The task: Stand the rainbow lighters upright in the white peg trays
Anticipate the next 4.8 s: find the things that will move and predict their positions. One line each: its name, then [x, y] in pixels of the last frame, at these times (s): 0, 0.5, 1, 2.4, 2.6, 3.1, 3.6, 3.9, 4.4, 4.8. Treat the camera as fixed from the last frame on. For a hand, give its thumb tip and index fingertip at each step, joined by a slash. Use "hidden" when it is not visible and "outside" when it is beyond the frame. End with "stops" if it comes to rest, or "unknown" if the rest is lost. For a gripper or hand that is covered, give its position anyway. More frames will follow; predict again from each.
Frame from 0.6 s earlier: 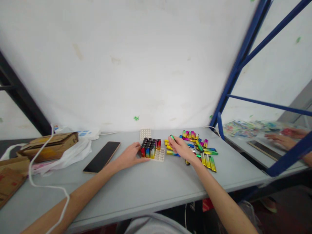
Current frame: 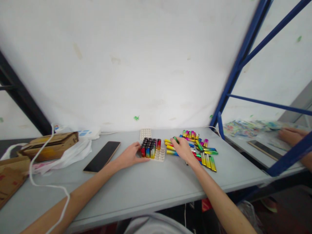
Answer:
green and gold lighter: [176, 140] [167, 150] [162, 147] [159, 146] [159, 146] [159, 146] [159, 146] [159, 146] [159, 146] hidden
blue and gold lighter: hidden hidden hidden [170, 142] [172, 138] [175, 141] [174, 140] [164, 142] [160, 149] [159, 148]
right hand: [170, 138]/[175, 146] [163, 145]/[169, 152] [160, 148]/[163, 151] [168, 140]/[166, 139] [168, 138]/[165, 141] [168, 138]/[174, 146] [168, 137]/[171, 144] [163, 143]/[165, 148] [159, 150]/[161, 151] [160, 151]/[162, 152]

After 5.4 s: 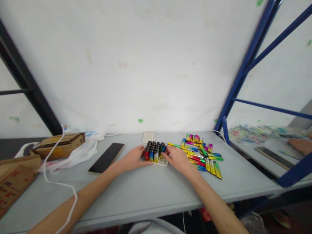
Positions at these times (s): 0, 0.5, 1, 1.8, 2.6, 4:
silver and gold lighter: hidden hidden hidden [181, 140] [179, 146] [164, 154]
right hand: [163, 153]/[166, 154] [166, 155]/[169, 155] [179, 152]/[180, 152] [182, 135]/[180, 139] [177, 141]/[181, 150] [161, 154]/[165, 153]

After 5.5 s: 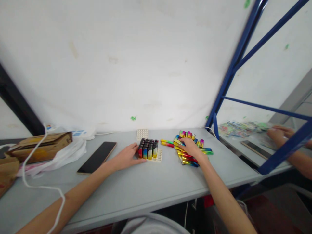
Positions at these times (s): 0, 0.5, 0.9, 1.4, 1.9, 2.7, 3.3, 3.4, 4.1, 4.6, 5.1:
blue and gold lighter: hidden hidden [174, 139] [173, 142] [169, 141] [158, 150] [156, 154] stops
right hand: [179, 145]/[178, 141] [173, 137]/[173, 135] [173, 134]/[171, 140] [171, 134]/[173, 147] [168, 134]/[165, 144] [154, 153]/[157, 152] [155, 153]/[159, 154] [155, 153]/[159, 154] [154, 154]/[158, 153] [155, 156]/[161, 155] [181, 132]/[182, 130]

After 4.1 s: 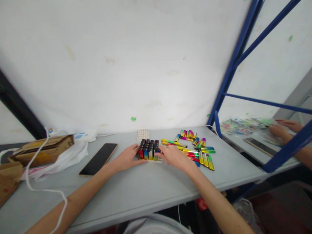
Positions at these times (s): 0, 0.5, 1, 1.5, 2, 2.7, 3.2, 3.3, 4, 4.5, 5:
pink and gold lighter: hidden hidden hidden [182, 137] [186, 135] [173, 137] [173, 140] [174, 140] [162, 146] stops
right hand: [155, 155]/[159, 153] [155, 157]/[162, 156] [182, 131]/[184, 129] [182, 140]/[179, 135] [184, 137]/[185, 137] [167, 135]/[172, 144] [167, 138]/[172, 146] [167, 137]/[172, 145] [163, 146]/[165, 150] [168, 147]/[166, 146] [172, 146]/[170, 146]

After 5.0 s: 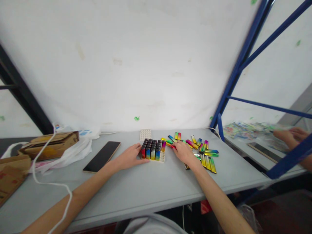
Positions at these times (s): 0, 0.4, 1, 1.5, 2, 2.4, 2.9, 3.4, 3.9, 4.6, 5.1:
red and gold lighter: [172, 146] [173, 136] [176, 137] [177, 143] [174, 140] [164, 150] stops
right hand: [174, 147]/[172, 147] [174, 135]/[174, 136] [177, 131]/[174, 138] [175, 135]/[178, 145] [175, 133]/[169, 138] [165, 143]/[165, 143] [164, 146]/[164, 143] [164, 146]/[164, 144] [174, 148]/[171, 142] [170, 151]/[172, 146] [173, 145]/[171, 143]

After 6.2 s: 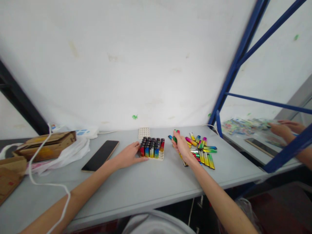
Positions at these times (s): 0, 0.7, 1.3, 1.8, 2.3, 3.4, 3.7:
green and gold lighter: [175, 139] [174, 137] [162, 149] stops
right hand: [174, 130]/[176, 143] [174, 130]/[169, 137] [161, 144]/[163, 143] [168, 137]/[167, 138] [173, 144]/[173, 144] [172, 137]/[173, 134] [170, 133]/[171, 135]

